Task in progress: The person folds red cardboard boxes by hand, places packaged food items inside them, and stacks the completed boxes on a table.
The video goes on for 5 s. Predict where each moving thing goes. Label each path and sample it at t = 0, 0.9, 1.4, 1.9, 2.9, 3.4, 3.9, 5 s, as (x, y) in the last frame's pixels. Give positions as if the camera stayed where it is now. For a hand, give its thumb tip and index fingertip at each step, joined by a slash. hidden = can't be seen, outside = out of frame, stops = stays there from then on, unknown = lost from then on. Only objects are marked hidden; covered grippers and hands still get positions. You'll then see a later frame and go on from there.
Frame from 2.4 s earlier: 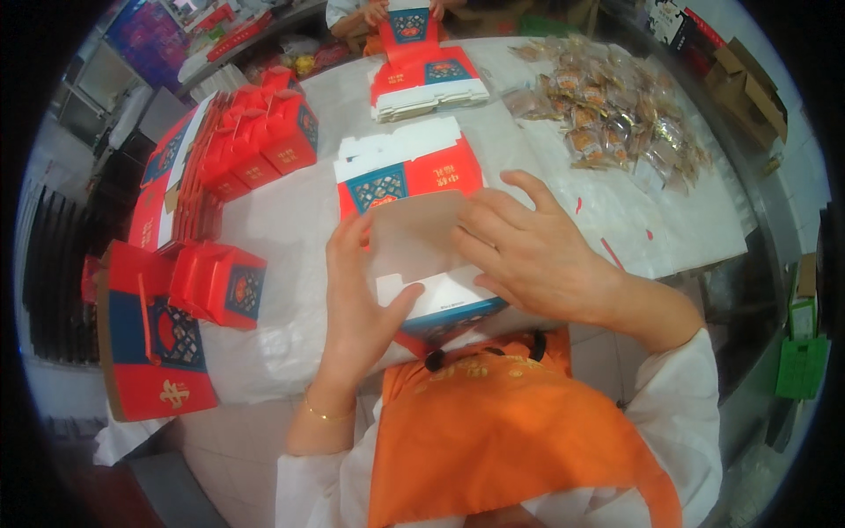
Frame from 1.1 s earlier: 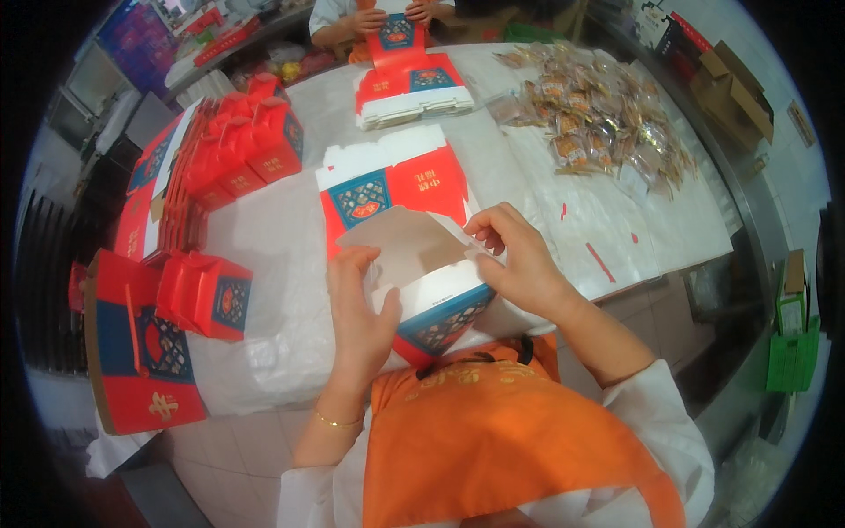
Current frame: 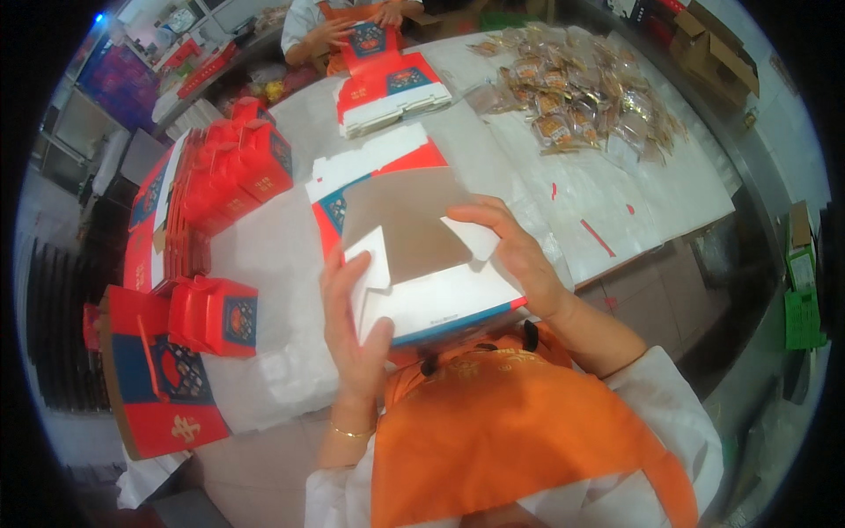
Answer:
red cardboard gift box: (425, 271) (418, 271) (414, 275) (416, 291) (426, 327) (432, 319) (452, 232) (362, 247)
left hand: (391, 321)/(360, 257) (369, 306)/(369, 252) (367, 310)/(373, 271) (361, 310)/(363, 275) (396, 337)/(380, 318) (408, 411)/(340, 307) (410, 359)/(351, 312) (329, 276)/(355, 253)
right hand: (490, 253)/(453, 219) (485, 280)/(453, 225) (477, 267)/(451, 220) (483, 273)/(445, 246) (470, 312)/(456, 291) (485, 337)/(437, 277) (521, 250)/(492, 162) (448, 284)/(491, 203)

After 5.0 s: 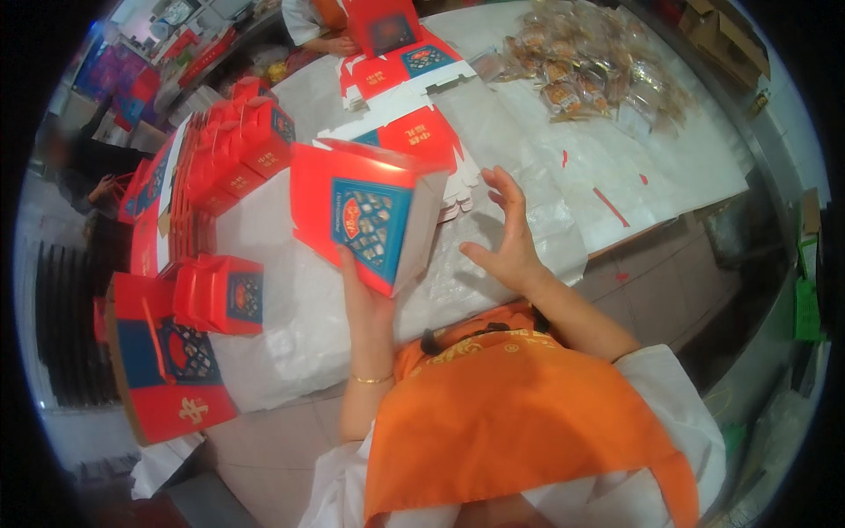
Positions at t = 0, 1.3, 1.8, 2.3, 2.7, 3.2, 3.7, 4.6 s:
red cardboard gift box: (367, 214) (425, 238) (409, 258) (405, 266) (385, 277) (386, 277) (385, 279) (424, 256)
clear-wrapped pastry packets: hidden hidden hidden hidden (554, 110) (584, 110) (577, 116) (384, 245)
left hand: (334, 244)/(360, 221) (426, 317)/(396, 268) (401, 311)/(342, 257) (411, 319)/(365, 280) (410, 319)/(370, 291) (419, 292)/(391, 273) (419, 295)/(400, 281) (443, 304)/(375, 257)
right hand: (456, 250)/(499, 165) (473, 279)/(469, 181) (476, 315)/(445, 222) (553, 109)/(558, 90) (553, 108)/(560, 99) (579, 108)/(583, 88) (576, 120)/(580, 94) (420, 256)/(379, 223)

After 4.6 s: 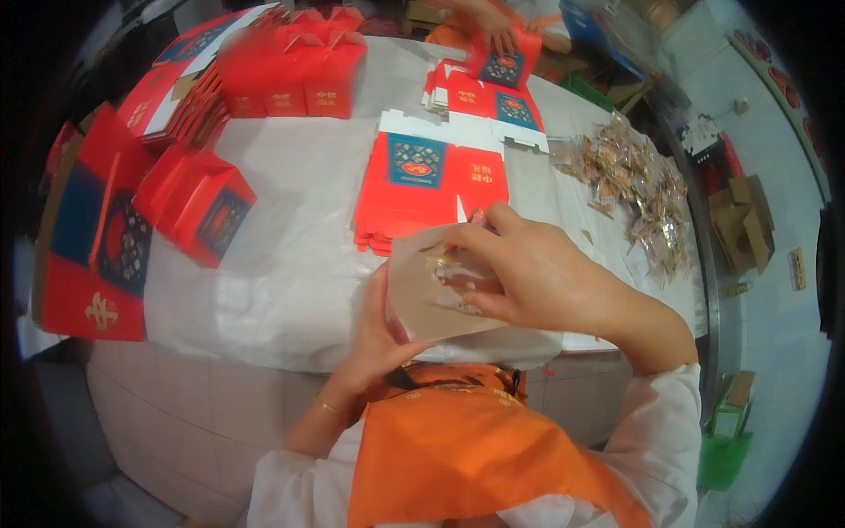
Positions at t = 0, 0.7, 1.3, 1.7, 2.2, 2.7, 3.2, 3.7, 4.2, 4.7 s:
red cardboard gift box: (442, 290) (453, 277) (462, 278) (457, 280) (451, 298) (448, 306) (448, 302) (453, 295) (454, 305) (462, 304)
clear-wrapped pastry packets: (459, 275) (432, 289) (442, 301) (442, 301) hidden hidden hidden hidden hidden hidden
left hand: (436, 342)/(393, 265) (442, 336)/(396, 254) (426, 332)/(405, 255) (432, 324)/(405, 252) (403, 301)/(392, 255) (417, 321)/(415, 274) (423, 311)/(428, 288) (413, 298)/(408, 289) (421, 298)/(410, 292) (432, 296)/(432, 292)
right hand: (479, 301)/(460, 250) (436, 305)/(431, 267) (544, 296)/(514, 259) (546, 329)/(540, 230) (494, 317)/(464, 266) (492, 321)/(473, 285) (478, 314)/(476, 284) (495, 298)/(492, 272) (475, 297)/(470, 279) (497, 288)/(491, 283)

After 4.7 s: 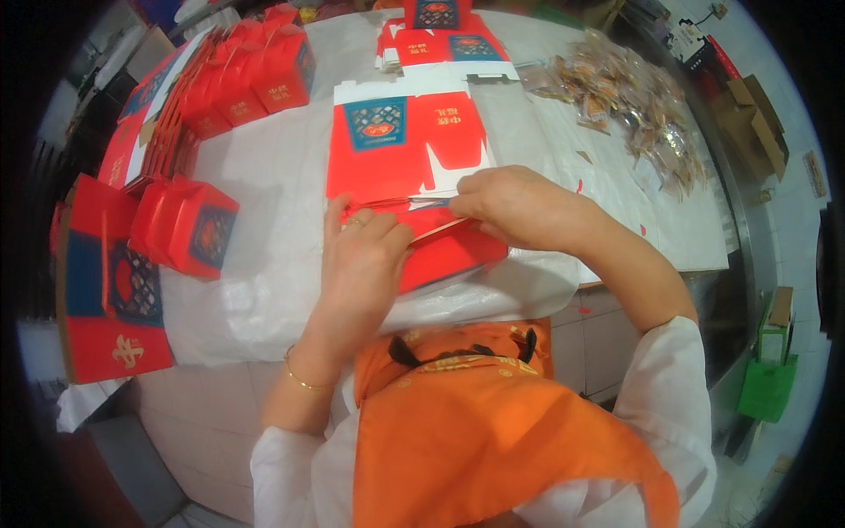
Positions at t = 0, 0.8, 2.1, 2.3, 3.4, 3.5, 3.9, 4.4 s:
red cardboard gift box: (442, 251) (439, 255) (445, 222) (449, 225) (417, 211) (420, 215) (410, 223) (402, 207)
left hand: (408, 249)/(404, 245) (415, 253)/(413, 250) (394, 240)/(401, 207) (401, 239)/(408, 213) (412, 161)/(451, 189) (422, 168)/(460, 192) (433, 176)/(467, 196) (353, 169)/(418, 165)
right hand: (480, 226)/(470, 221) (463, 236)/(457, 235) (510, 216)/(461, 184) (502, 221)/(473, 193) (506, 219)/(483, 193) (501, 222)/(469, 186) (435, 248)/(425, 218) (468, 203)/(457, 182)

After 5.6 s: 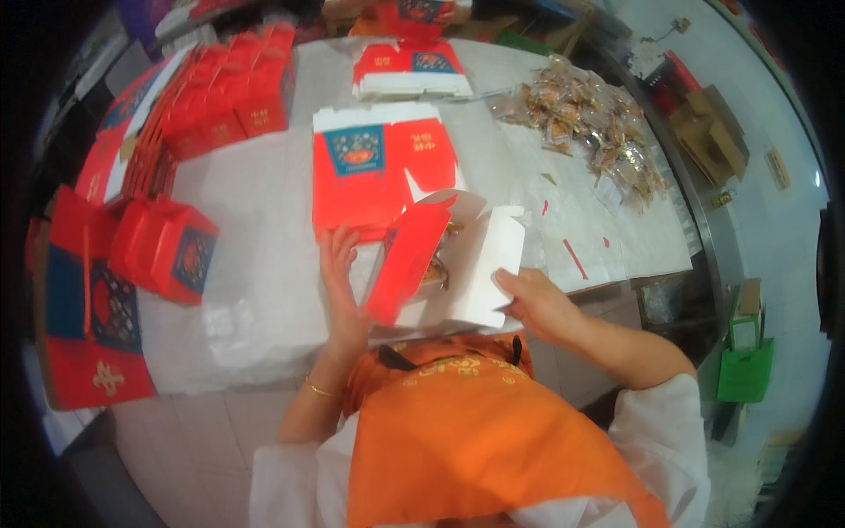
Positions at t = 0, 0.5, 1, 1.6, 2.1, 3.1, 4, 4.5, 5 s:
red cardboard gift box: (442, 264) (427, 273) (441, 238) (422, 249) (417, 247) (418, 244) (414, 258) (411, 258) (407, 258)
left hand: (369, 293)/(329, 230) (425, 320)/(352, 255) (408, 286)/(363, 195) (410, 294)/(361, 206) (390, 262)/(362, 210) (383, 299)/(372, 278) (399, 308)/(395, 290) (387, 310)/(382, 302) (383, 306)/(358, 308)
right hand: (498, 272)/(478, 284) (466, 312)/(442, 322) (572, 500)/(538, 486) (450, 258)/(427, 244) (426, 247)/(413, 241) (455, 260)/(448, 261) (460, 261)/(431, 265) (444, 255)/(425, 244) (441, 261)/(425, 246)

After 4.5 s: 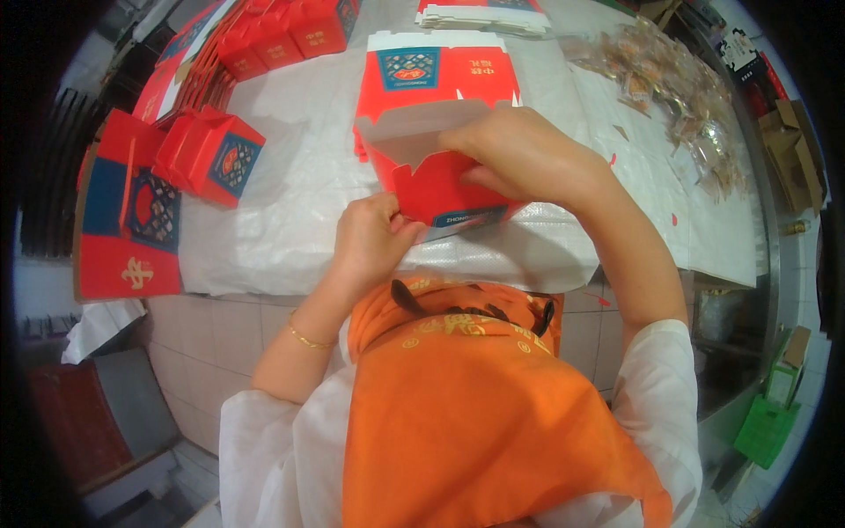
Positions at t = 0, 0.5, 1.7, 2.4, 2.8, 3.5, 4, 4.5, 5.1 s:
red cardboard gift box: (442, 174) (435, 172) (427, 183) (431, 186) (430, 188) (427, 190) (431, 187) (427, 188) (417, 186)
left hand: (411, 228)/(406, 219) (404, 222)/(377, 219) (420, 190)/(360, 147) (398, 198)/(370, 143) (385, 190)/(372, 140) (391, 222)/(368, 168) (394, 221)/(365, 192) (378, 195)/(377, 186) (372, 181)/(367, 164)
right hand: (477, 175)/(456, 159) (471, 180)/(455, 160) (439, 185)/(427, 154) (437, 184)/(411, 164) (423, 180)/(414, 168) (419, 173)/(407, 162) (416, 164)/(403, 152) (412, 181)/(402, 173) (390, 171)/(404, 167)

